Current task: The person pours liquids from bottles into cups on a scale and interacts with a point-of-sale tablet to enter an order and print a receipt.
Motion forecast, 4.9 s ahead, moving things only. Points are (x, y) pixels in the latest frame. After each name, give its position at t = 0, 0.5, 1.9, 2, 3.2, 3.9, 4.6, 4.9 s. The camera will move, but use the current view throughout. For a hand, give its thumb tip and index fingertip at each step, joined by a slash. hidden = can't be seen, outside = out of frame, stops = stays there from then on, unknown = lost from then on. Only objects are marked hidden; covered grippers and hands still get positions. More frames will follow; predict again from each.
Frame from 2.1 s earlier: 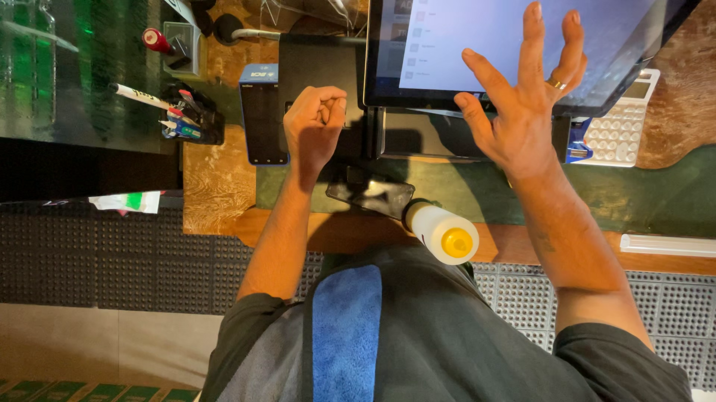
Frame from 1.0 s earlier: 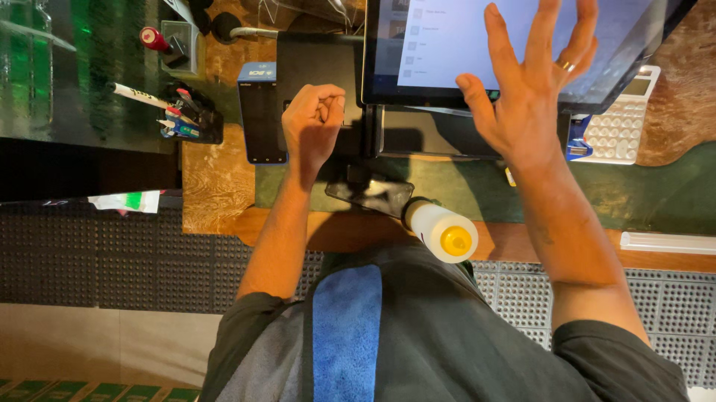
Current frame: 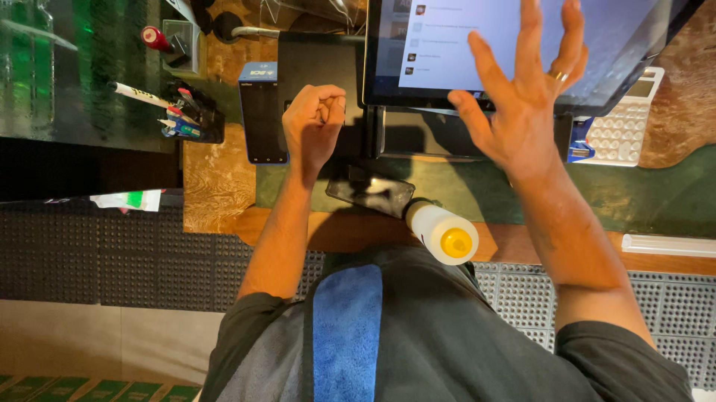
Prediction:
right hand: (457, 98)/(472, 44) (451, 101)/(470, 47) (449, 91)/(460, 41) (446, 100)/(455, 52) (444, 110)/(456, 66) (448, 106)/(460, 62) (468, 65)/(475, 27) (458, 29)/outside

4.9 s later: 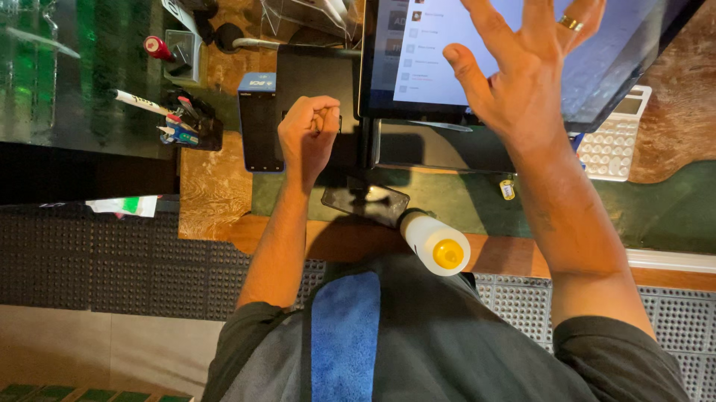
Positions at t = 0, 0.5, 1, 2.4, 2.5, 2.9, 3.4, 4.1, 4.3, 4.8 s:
left hand: (333, 107)/(334, 102) (334, 109)/(333, 104) (332, 104)/(331, 101) (316, 92)/(334, 66) (316, 92)/(336, 67) (319, 88)/(342, 63) (322, 92)/(341, 65) (317, 83)/(344, 60) stops
right hand: (448, 49)/outside (538, 62)/(548, 28) (654, 75)/(686, 53) (633, 123)/(608, 84) (631, 125)/(607, 85) (634, 124)/(611, 83) (516, 133)/(529, 92) (412, 94)/(400, 57) (401, 93)/(396, 45) (446, 105)/(444, 78)

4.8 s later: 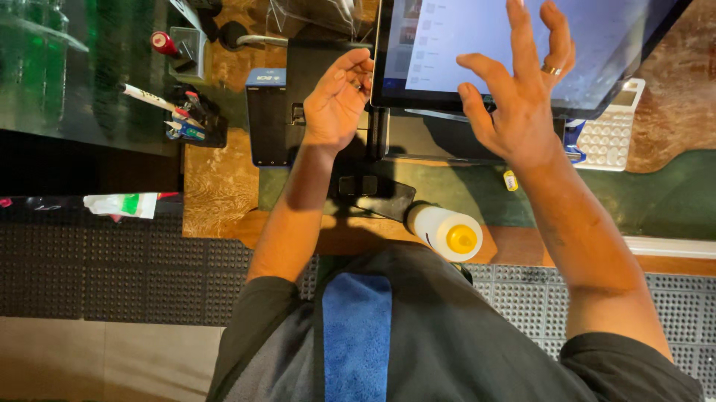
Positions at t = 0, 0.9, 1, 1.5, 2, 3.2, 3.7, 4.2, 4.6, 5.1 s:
right hand: (465, 90)/(464, 63) (493, 49)/(503, 18) (480, 65)/(486, 36) (484, 63)/(497, 27) (482, 77)/(491, 54) (619, 45)/(632, 16) (652, 17)/outside outside outside outside

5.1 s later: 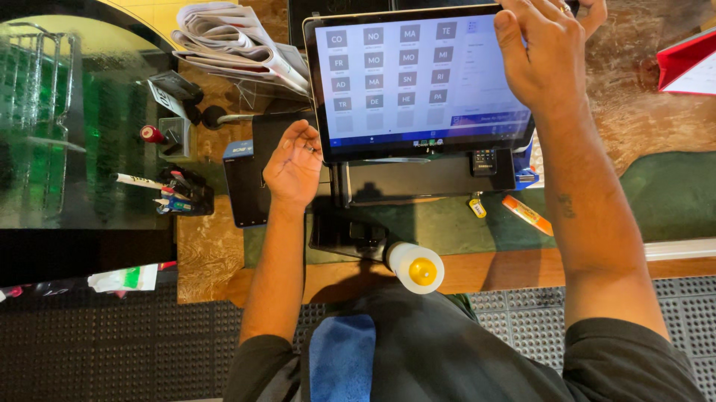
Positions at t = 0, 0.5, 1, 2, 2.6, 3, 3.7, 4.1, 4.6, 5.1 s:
left hand: (285, 143)/(302, 123) (285, 145)/(302, 124) (286, 142)/(304, 122) (288, 142)/(304, 123) (294, 142)/(309, 116) (322, 82)/(304, 41) (306, 39)/(320, 9) (314, 41)/(317, 7) (312, 53)/(309, 15) (313, 54)/(312, 12)
right hand: (511, 21)/outside (509, 16)/outside (432, 117)/(424, 101) (401, 146)/(393, 128) (422, 128)/(422, 104) unknown

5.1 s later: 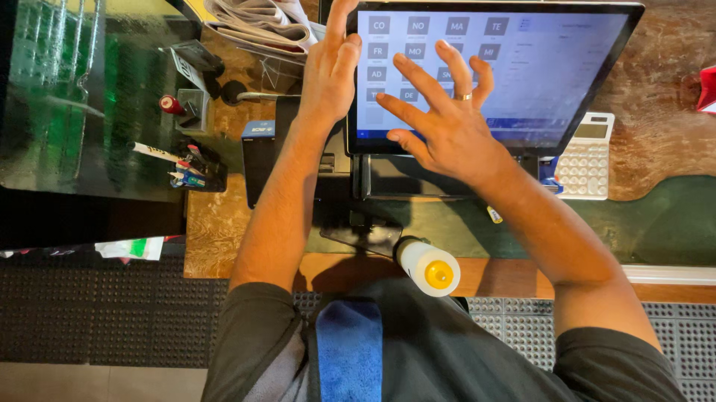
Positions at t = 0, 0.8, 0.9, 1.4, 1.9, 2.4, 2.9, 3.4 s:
left hand: (351, 39)/outside (350, 41)/outside (351, 40)/outside (350, 43)/outside (394, 30)/outside (351, 43)/outside (358, 44)/(355, 14) (360, 50)/(357, 50)
right hand: (388, 136)/(386, 104) (406, 105)/(406, 68) (418, 100)/(420, 65) (440, 106)/(440, 81) (443, 103)/(446, 75) (452, 96)/(461, 66) (459, 81)/(463, 46) (442, 108)/(422, 88)

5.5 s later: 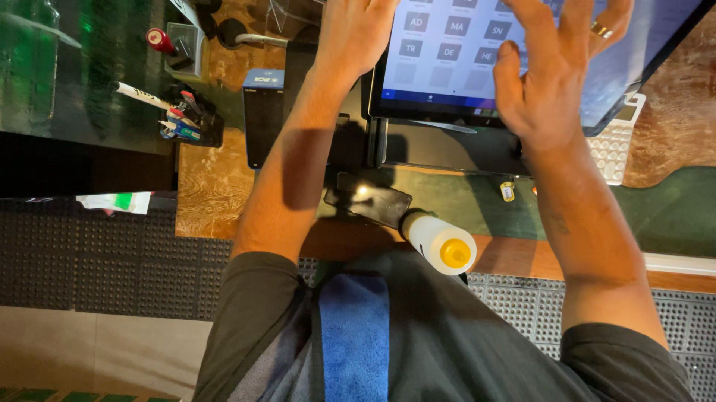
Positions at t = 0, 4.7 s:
right hand: (509, 51)/outside (563, 85)/(574, 53)

